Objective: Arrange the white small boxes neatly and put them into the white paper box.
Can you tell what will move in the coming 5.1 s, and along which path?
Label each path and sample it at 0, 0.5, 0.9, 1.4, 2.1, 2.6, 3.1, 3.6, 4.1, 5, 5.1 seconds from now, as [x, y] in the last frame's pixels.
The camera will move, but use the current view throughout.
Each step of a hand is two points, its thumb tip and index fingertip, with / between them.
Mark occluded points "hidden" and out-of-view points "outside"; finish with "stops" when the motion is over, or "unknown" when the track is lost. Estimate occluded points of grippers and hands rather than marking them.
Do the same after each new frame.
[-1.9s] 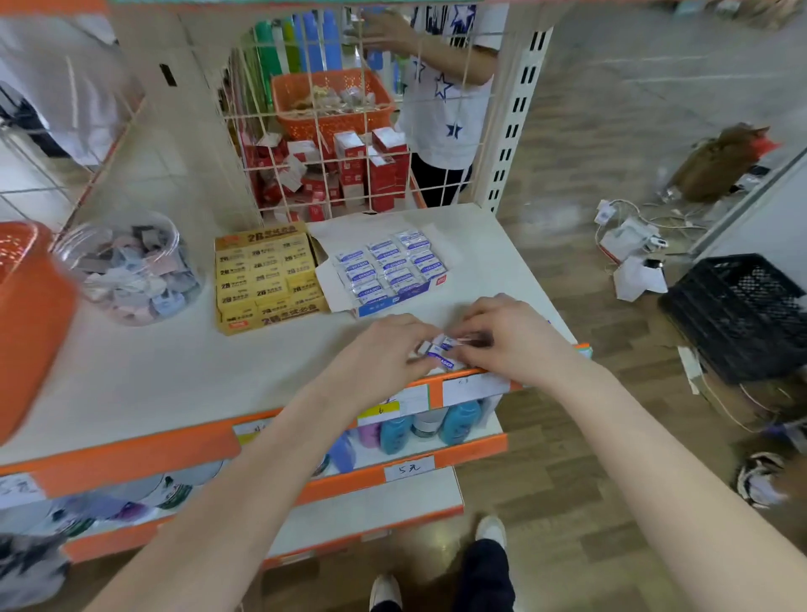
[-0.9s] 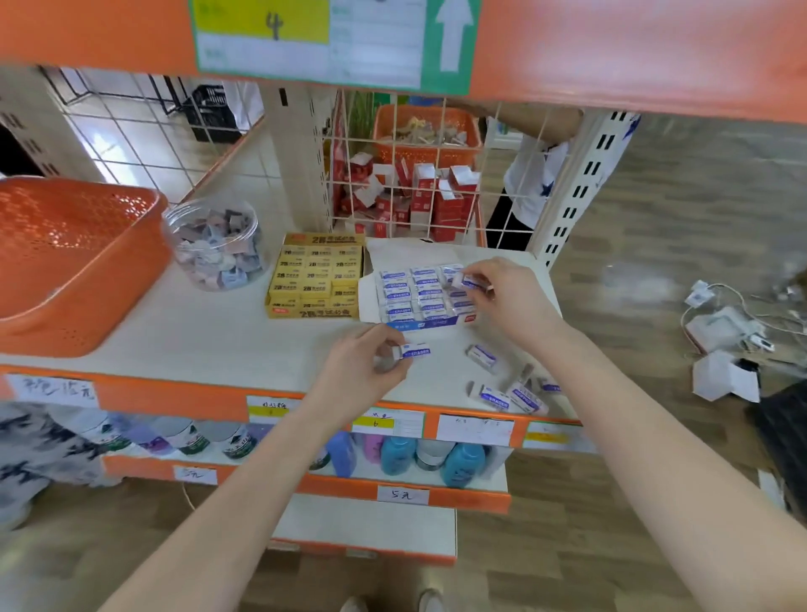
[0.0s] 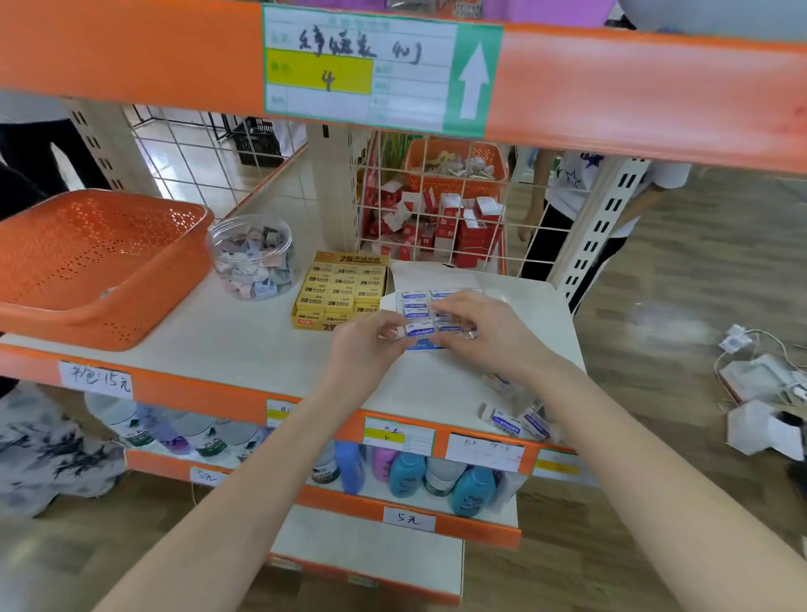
small white and blue eraser box: [417, 328] [433, 322] [424, 325] [449, 331] hidden hidden hidden hidden hidden hidden hidden
small white and blue eraser box: [499, 382] [499, 382] [499, 382] [499, 382] [494, 381] [450, 353] [408, 334] [409, 334] [434, 325] hidden hidden
small white and blue eraser box: [542, 403] [542, 403] [542, 403] [542, 403] [534, 398] [503, 359] [473, 317] [450, 321] [465, 317] [479, 320] [481, 320]
left hand: [411, 334]/[406, 318] [403, 341]/[394, 305] [392, 336]/[396, 303] [426, 345]/[431, 311] [500, 382]/[508, 368] [450, 359]/[456, 340] [407, 341]/[409, 323] [404, 339]/[408, 320] [443, 334]/[442, 308] [449, 339]/[452, 308] [449, 339]/[452, 309]
right hand: [432, 330]/[428, 302] [436, 325]/[431, 311] [424, 323]/[423, 322] [484, 321]/[466, 310] [550, 406]/[531, 384] [512, 364]/[503, 349] [479, 319]/[465, 305] [454, 324]/[447, 314] [458, 322]/[455, 311] [476, 324]/[471, 314] [478, 327]/[474, 322]

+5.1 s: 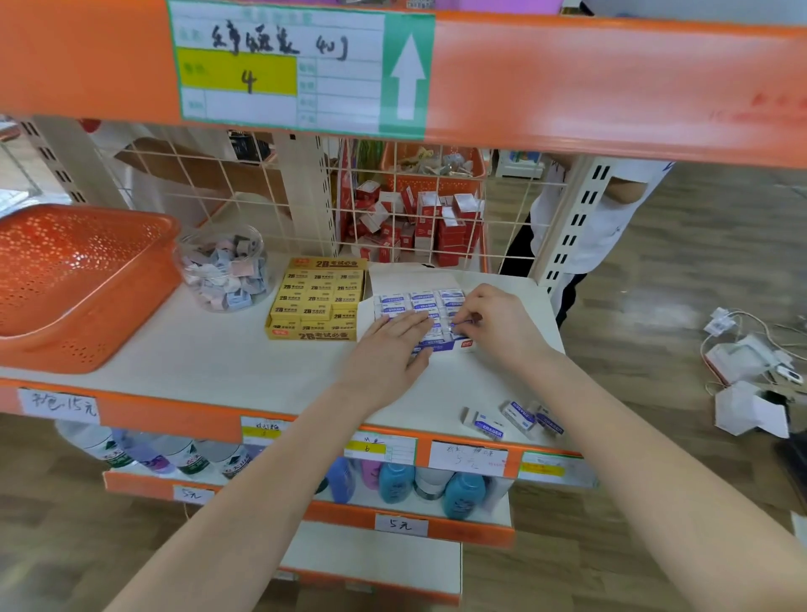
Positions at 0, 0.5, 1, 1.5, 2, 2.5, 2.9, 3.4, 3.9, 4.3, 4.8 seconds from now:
small white and blue eraser box: [484, 424] [484, 424] [482, 397] [432, 376] [377, 371] [367, 374] [356, 373] [386, 346] [434, 328] [431, 338] hidden
small white and blue eraser box: [518, 415] [518, 415] [519, 404] [483, 360] [433, 332] [415, 330] [400, 334] hidden hidden hidden hidden
left hand: [428, 343]/[432, 311] [463, 365]/[473, 339] [491, 404]/[497, 381] [435, 381]/[445, 358] [378, 376]/[386, 356] [369, 379]/[377, 354] [359, 377]/[365, 352] [380, 360]/[384, 328] [387, 357]/[400, 322] [388, 357]/[399, 327] [462, 364]/[473, 346]
right hand: [459, 328]/[455, 324] [499, 332]/[487, 327] [505, 415]/[509, 397] [479, 371]/[462, 342] [447, 335]/[436, 318] [423, 334]/[410, 316] [408, 336]/[395, 335] [403, 351]/[386, 327] [447, 329]/[438, 312] [440, 337]/[435, 333] [531, 343]/[512, 336]

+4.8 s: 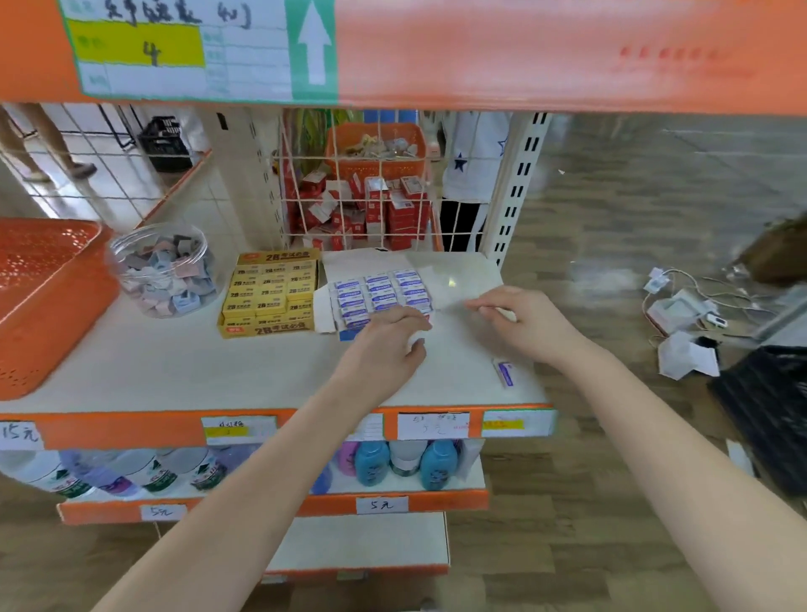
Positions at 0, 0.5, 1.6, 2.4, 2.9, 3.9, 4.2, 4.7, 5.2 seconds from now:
small white and blue eraser box: [504, 374] [506, 376] [411, 303] [414, 305] hidden hidden hidden hidden hidden
open white and blue paper box: [377, 299] [377, 299] [377, 299] [377, 299] [377, 299] [377, 299] [377, 300] [380, 298] [401, 301]
left hand: [419, 338]/[428, 320] [501, 377]/[511, 353] [389, 339]/[378, 291] [378, 335]/[360, 288] [372, 333]/[349, 292] [369, 334]/[350, 293] [360, 331]/[348, 294] [343, 322]/[356, 294] [356, 329]/[378, 307]
right hand: [481, 311]/[464, 306] [527, 366]/[512, 361] [423, 303]/[419, 295] [438, 312]/[416, 304] [430, 304]/[420, 295] [434, 310]/[430, 308] [406, 333]/[410, 292] [422, 324]/[415, 290] [450, 326]/[432, 295]

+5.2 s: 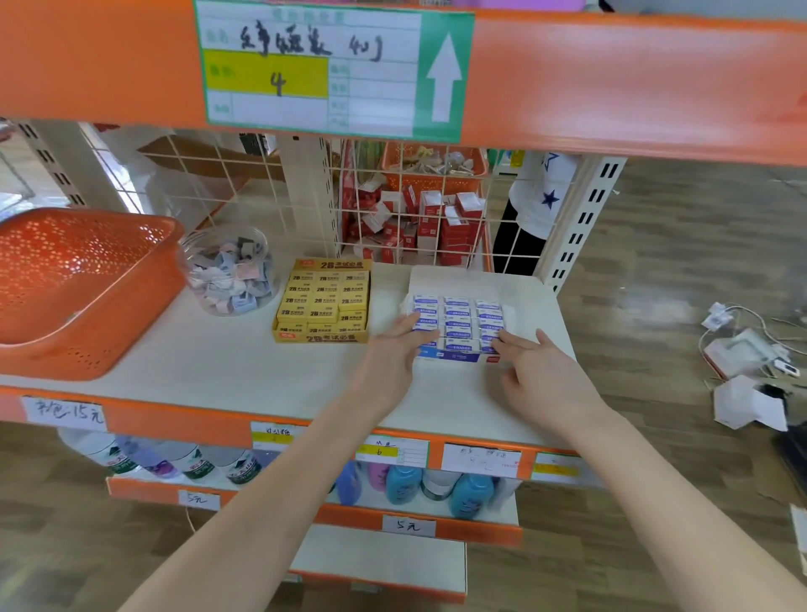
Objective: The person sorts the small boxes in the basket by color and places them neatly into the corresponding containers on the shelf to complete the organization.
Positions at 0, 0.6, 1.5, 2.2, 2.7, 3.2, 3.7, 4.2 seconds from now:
open white and blue paper box: [455, 323] [497, 325] [500, 324] [486, 327] stops
yellow box of erasers: [324, 300] [324, 300] [324, 300] [324, 300] [325, 301] [359, 301] [354, 302] [353, 304]
clear plastic jar of erasers: [228, 270] [228, 270] [228, 270] [228, 270] [228, 270] [228, 270] [228, 270] [248, 272]
left hand: [406, 347]/[430, 326] [487, 347]/[480, 306] [481, 359]/[468, 285] [444, 337]/[411, 245] [320, 337]/[282, 277] [349, 335]/[312, 274] [231, 307]/[224, 271] [228, 290]/[215, 262]
right hand: [506, 357]/[488, 321] [527, 358]/[531, 330] [508, 358]/[521, 287] [458, 336]/[477, 253] [346, 350]/[353, 316] [379, 345]/[384, 333] [356, 364]/[350, 328] [324, 371]/[315, 336]

